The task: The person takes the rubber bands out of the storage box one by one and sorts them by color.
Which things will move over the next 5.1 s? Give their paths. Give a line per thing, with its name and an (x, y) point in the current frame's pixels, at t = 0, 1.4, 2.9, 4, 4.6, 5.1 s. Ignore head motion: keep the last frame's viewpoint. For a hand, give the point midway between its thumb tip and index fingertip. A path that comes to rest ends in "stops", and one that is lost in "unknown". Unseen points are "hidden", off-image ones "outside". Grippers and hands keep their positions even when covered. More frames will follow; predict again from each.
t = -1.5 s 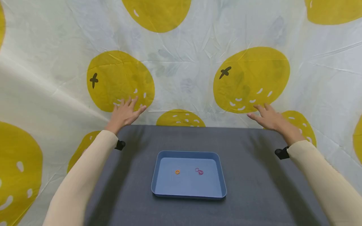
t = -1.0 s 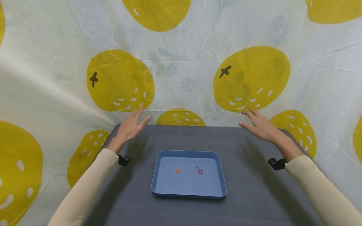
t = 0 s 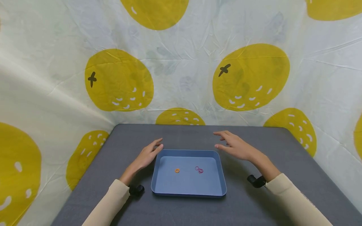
left hand: (166, 143) (167, 151) stops
right hand: (219, 140) (197, 152) (179, 169) (180, 169) (180, 168) (181, 165)

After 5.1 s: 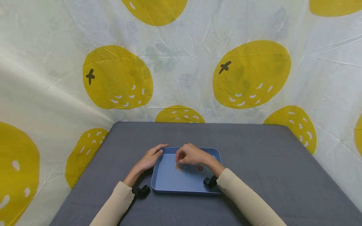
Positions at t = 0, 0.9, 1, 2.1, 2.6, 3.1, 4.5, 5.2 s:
orange rubber band: (178, 164) (200, 154) (202, 153) (235, 154) (237, 160) stops
right hand: (181, 163) (204, 154) (206, 153) (241, 155) (242, 160) (241, 158) stops

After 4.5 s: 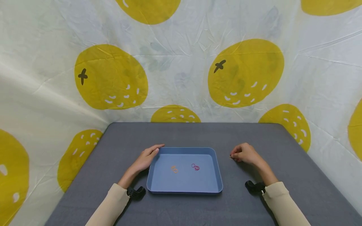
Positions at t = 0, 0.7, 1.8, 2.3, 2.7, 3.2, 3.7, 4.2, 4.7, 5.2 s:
right hand: (235, 158) (236, 156) (230, 146) (218, 140) (204, 141) (185, 151) (177, 161) (176, 167) stops

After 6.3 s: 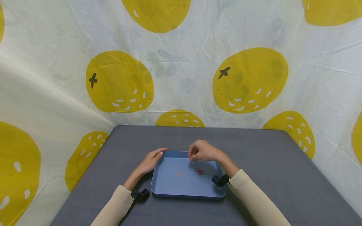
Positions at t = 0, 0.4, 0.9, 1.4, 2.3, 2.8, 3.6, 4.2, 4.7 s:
orange rubber band: (189, 160) (198, 157) (216, 156) (231, 158) (240, 162) stops
right hand: (193, 160) (203, 158) (221, 157) (236, 160) (245, 164) (246, 165) (246, 165) (246, 164) (244, 162)

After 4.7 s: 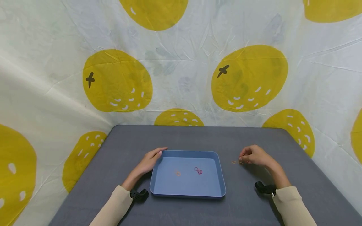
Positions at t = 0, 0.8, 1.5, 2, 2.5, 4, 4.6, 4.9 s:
right hand: (244, 161) (241, 157) (229, 153) (214, 151) (194, 155) (179, 172) stops

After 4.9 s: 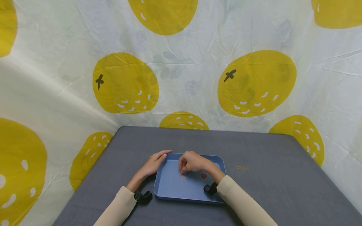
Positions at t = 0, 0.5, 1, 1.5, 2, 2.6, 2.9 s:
orange rubber band: (182, 175) (182, 173) (188, 166) (202, 162) (220, 159) (238, 161) (244, 161)
right hand: (184, 173) (186, 171) (192, 166) (205, 162) (225, 160) (243, 162) (249, 162)

